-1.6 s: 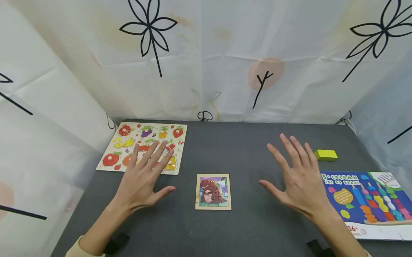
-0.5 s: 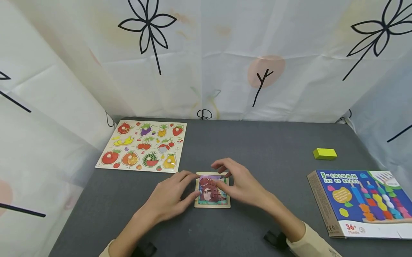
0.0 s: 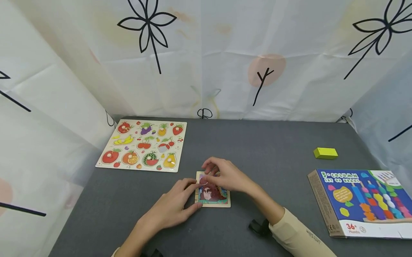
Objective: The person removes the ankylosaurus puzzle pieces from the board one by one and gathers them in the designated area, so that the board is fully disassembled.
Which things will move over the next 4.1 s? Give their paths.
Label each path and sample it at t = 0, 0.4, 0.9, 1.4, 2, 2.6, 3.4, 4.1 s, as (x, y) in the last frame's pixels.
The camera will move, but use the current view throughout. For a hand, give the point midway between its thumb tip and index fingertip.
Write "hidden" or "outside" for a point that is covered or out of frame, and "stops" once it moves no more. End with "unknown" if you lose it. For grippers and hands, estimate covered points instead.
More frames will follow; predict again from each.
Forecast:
purple and brown corner puzzle piece: (203, 179) (203, 178) (203, 178) (204, 177) (202, 177) (217, 174) (235, 168) (234, 168)
right hand: (202, 175) (201, 179) (202, 180) (203, 180) (202, 180) (218, 174) (236, 168) (236, 166)

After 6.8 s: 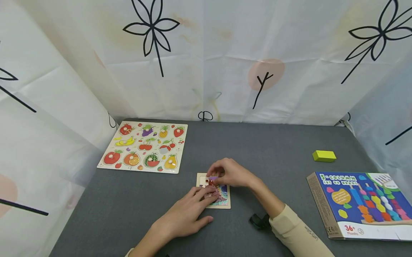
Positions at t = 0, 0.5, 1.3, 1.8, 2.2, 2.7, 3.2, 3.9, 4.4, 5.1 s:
purple and brown edge puzzle piece: (212, 179) (216, 178) (240, 169) (248, 166) (250, 167) (250, 168) (251, 168) hidden hidden (253, 168)
left hand: (216, 208) (216, 208) (216, 208) (216, 209) (216, 209) (216, 208) (217, 208) (222, 211) (226, 215) (225, 215)
right hand: (209, 181) (212, 180) (239, 170) (248, 167) (251, 167) (251, 169) (252, 167) (235, 175) (219, 182) (219, 185)

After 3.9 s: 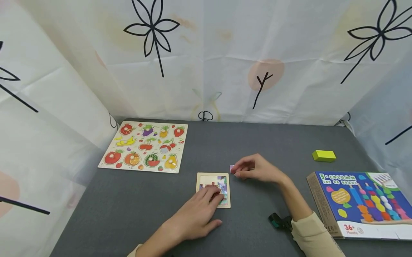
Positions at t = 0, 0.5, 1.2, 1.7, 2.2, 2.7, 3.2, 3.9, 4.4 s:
green and lilac corner puzzle piece: (222, 181) (222, 181) (221, 181) (221, 181) (222, 180) (223, 181) (238, 174) (266, 167) (268, 169)
right hand: (235, 174) (219, 181) (219, 185) (219, 183) (220, 181) (221, 182) (238, 174) (267, 166) (269, 169)

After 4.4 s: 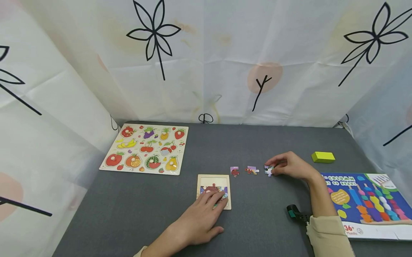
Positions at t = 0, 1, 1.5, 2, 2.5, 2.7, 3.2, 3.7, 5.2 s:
blue puzzle piece with dinosaur face: (203, 189) (203, 189) (203, 189) (203, 189) (203, 189) (203, 189) (204, 191) (205, 190) (237, 185)
left hand: (226, 216) (218, 217) (213, 218) (212, 220) (212, 224) stops
right hand: (269, 170) (267, 167) (253, 170) (231, 178) (209, 186) (204, 188) (203, 191) (203, 191) (237, 184)

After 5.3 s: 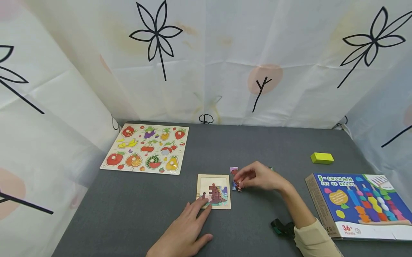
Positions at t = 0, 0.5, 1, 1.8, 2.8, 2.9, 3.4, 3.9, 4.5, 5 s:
reddish-brown puzzle piece: (214, 191) (214, 191) (214, 191) (214, 190) (213, 189) (212, 189) (220, 188) (239, 187) (253, 186) (255, 188)
left hand: (212, 224) (212, 224) (212, 221) (219, 221) stops
right hand: (237, 185) (237, 186) (235, 185) (215, 190) (212, 188) (211, 187) (220, 187) (240, 184) (253, 182) (254, 184)

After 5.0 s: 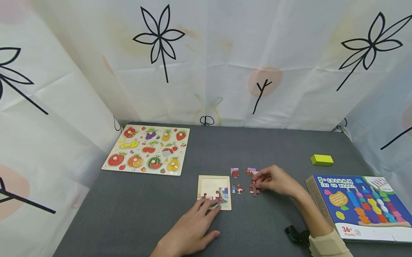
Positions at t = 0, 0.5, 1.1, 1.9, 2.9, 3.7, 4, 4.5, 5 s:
blue and multicolored edge puzzle piece: (223, 191) (223, 191) (223, 191) (223, 191) (222, 191) (251, 189) (264, 188) (271, 189) (272, 190)
right hand: (254, 185) (252, 185) (238, 188) (221, 192) (223, 192) (253, 188) (264, 187) (271, 188) (270, 188)

